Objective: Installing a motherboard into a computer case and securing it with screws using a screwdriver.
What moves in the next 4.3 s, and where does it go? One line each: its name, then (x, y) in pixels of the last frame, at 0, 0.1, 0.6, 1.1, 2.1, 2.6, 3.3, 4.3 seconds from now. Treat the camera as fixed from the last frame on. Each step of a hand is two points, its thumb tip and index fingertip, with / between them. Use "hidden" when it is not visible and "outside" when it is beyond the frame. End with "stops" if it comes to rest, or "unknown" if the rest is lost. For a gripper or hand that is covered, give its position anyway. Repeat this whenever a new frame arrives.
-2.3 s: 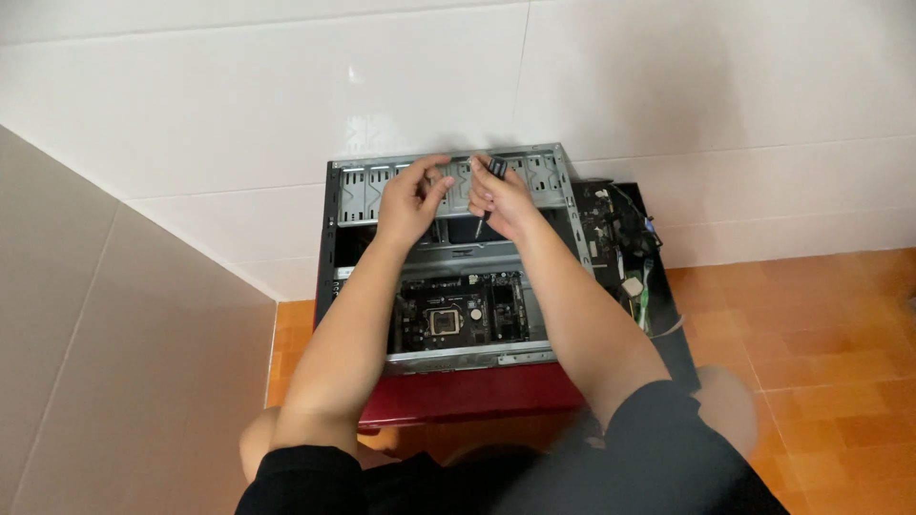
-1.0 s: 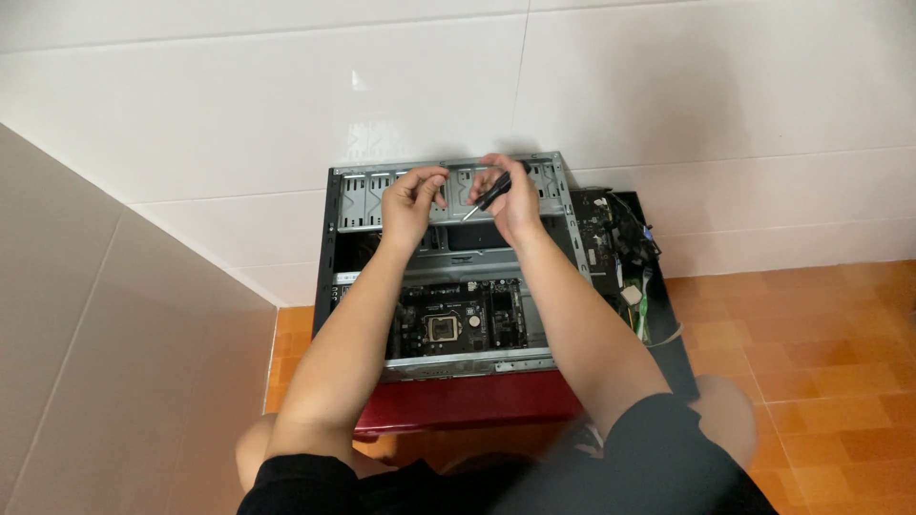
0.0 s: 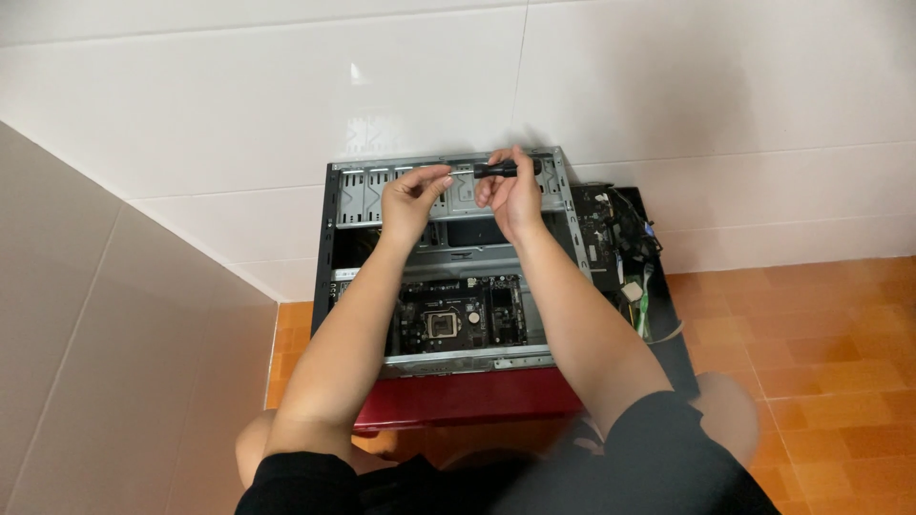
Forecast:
black-handled screwdriver: (492, 170) (492, 170) (487, 171) (483, 166) (480, 171) (473, 177) (462, 185) (404, 253)
small metal screw: (451, 173) (451, 173) (445, 173) (437, 166) (432, 170) (426, 185) (414, 195) hidden
left hand: (457, 177)/(451, 166) (456, 177)/(450, 167) (451, 174)/(446, 165) (440, 170)/(433, 157) (439, 175)/(433, 165) (430, 189)/(425, 179) (413, 196)/(409, 190) (408, 227)/(394, 236)
right hand: (520, 146)/(491, 161) (520, 147)/(492, 162) (506, 151)/(485, 162) (478, 165)/(473, 160) (469, 165)/(448, 158) (456, 173)/(438, 167) (443, 182)/(424, 177) (396, 273)/(391, 273)

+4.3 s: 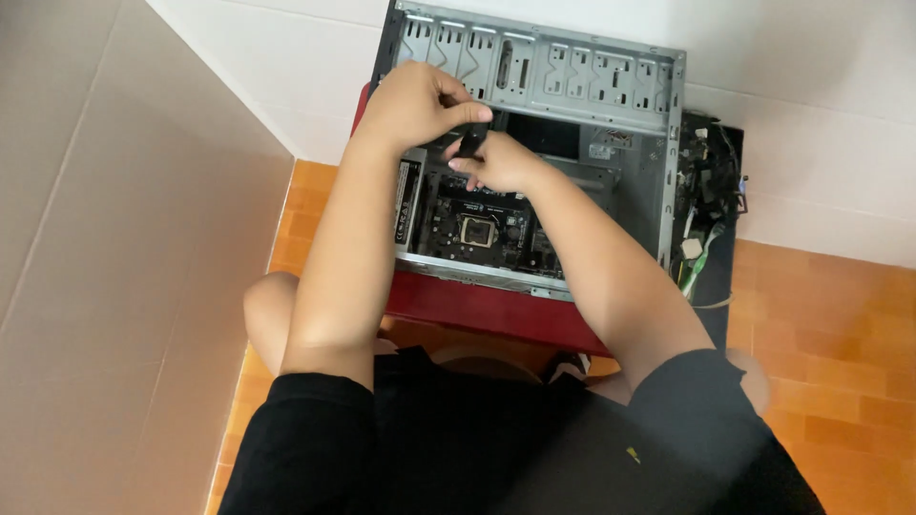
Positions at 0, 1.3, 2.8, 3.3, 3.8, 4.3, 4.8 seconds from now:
black-handled screwdriver: (471, 142) (456, 142) (457, 151) stops
left hand: (490, 112)/(468, 118) (461, 152)/(452, 140) (449, 143)/(470, 126) (463, 160)/(460, 135) (467, 163)/(465, 139) (467, 163)/(465, 142) (458, 159)/(466, 143)
right hand: (452, 163)/(445, 162) (435, 173)/(455, 172) (451, 136)/(457, 150) (451, 129)/(455, 164) (448, 134)/(454, 158) stops

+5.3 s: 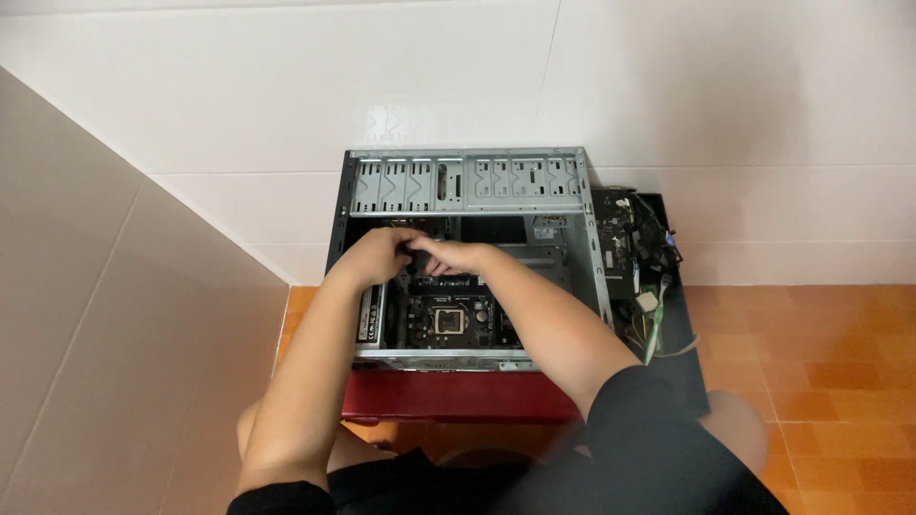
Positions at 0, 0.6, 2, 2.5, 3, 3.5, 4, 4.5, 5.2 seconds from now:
left hand: (414, 261)/(420, 240) (421, 259)/(413, 239) (416, 261)/(414, 244) (413, 261)/(415, 242) (411, 263)/(416, 248) (406, 260)/(406, 247) (413, 257)/(395, 257) (398, 258)/(397, 256) (401, 260)/(391, 263)

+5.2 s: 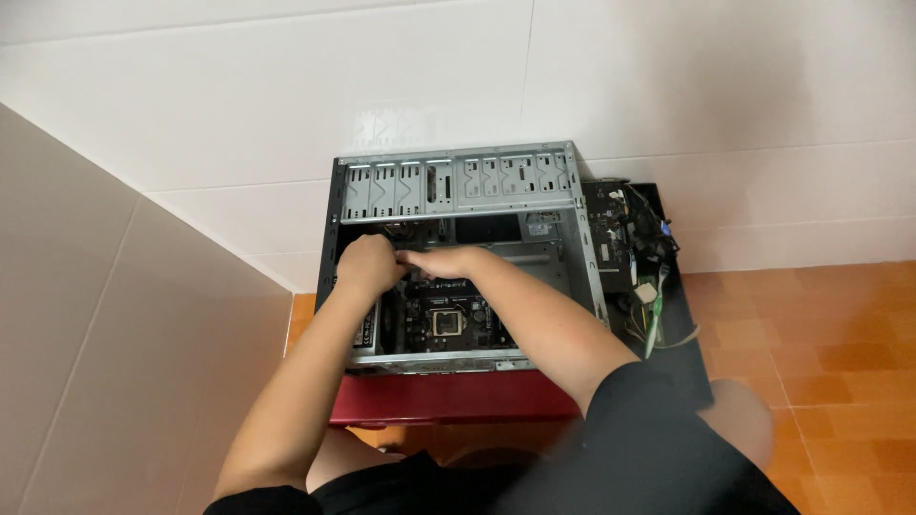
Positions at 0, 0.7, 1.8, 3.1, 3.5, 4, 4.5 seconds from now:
left hand: (396, 265)/(386, 269) (397, 266)/(386, 268) (392, 256)/(390, 262) (401, 272)/(395, 262) (399, 271)/(394, 262) (378, 280)/(377, 271) (394, 277)/(395, 271)
right hand: (389, 250)/(409, 270) (388, 248)/(403, 275) (397, 247)/(413, 269) (416, 243)/(432, 270) (424, 257)/(434, 267) (426, 263)/(435, 267) (431, 270)/(435, 268)

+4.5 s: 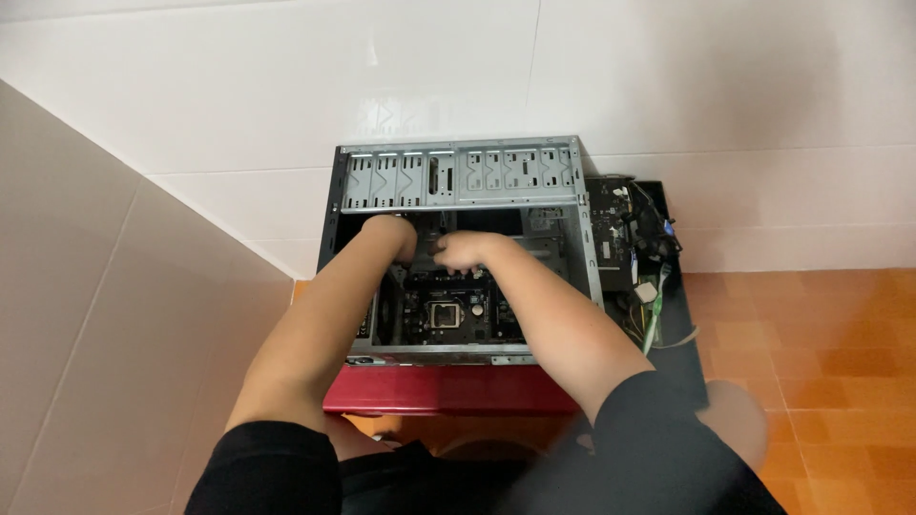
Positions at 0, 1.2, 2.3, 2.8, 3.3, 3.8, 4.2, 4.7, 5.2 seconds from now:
black-handled screwdriver: (435, 246) (423, 235) (386, 245) (393, 239) (391, 240) (406, 237) (399, 241) (394, 242) (391, 248)
left hand: (397, 265)/(398, 259) (400, 251)/(406, 236) (388, 166)/(382, 164) (391, 172)/(387, 166) (390, 172)/(386, 162) (397, 165)/(394, 156) (399, 165)/(396, 155) (375, 170)/(394, 145) (374, 176)/(392, 154)
right hand: (434, 259)/(439, 258) (418, 241)/(419, 253) (390, 255)/(388, 248) (393, 251)/(404, 246) (396, 258)/(395, 245) (402, 247)/(413, 244) (398, 256)/(411, 240) (392, 263)/(396, 244) (394, 269)/(408, 267)

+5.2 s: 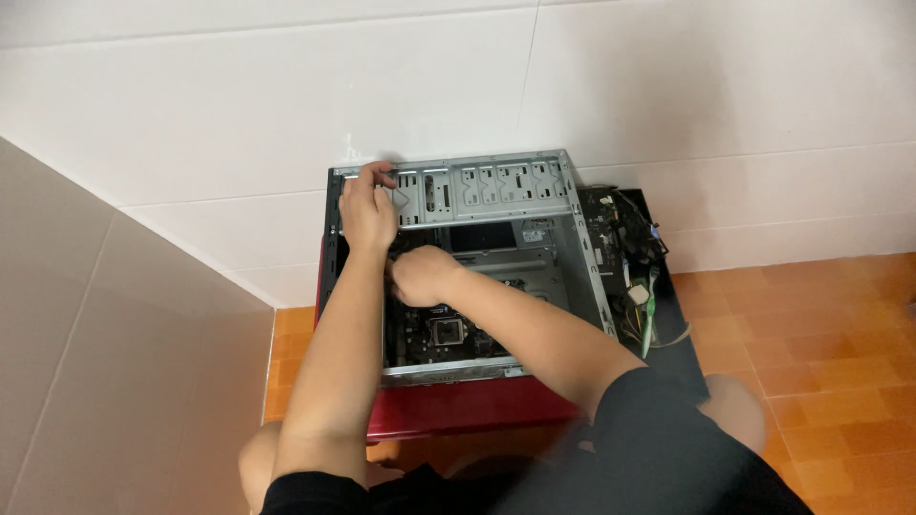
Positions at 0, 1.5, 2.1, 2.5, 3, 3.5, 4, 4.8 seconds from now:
left hand: (374, 195)/(391, 172) (378, 193)/(395, 169) (380, 193)/(395, 171) (381, 192)/(395, 171) (375, 188)/(390, 167) (377, 184)/(395, 162) (374, 194)/(400, 170) (470, 339)/(503, 339)
right hand: (397, 287)/(410, 285) (406, 283)/(401, 268) (402, 282)/(403, 269) (403, 284)/(402, 267) (402, 285)/(403, 273) (403, 270)/(406, 257) (397, 280)/(405, 266) (391, 271)/(400, 270)

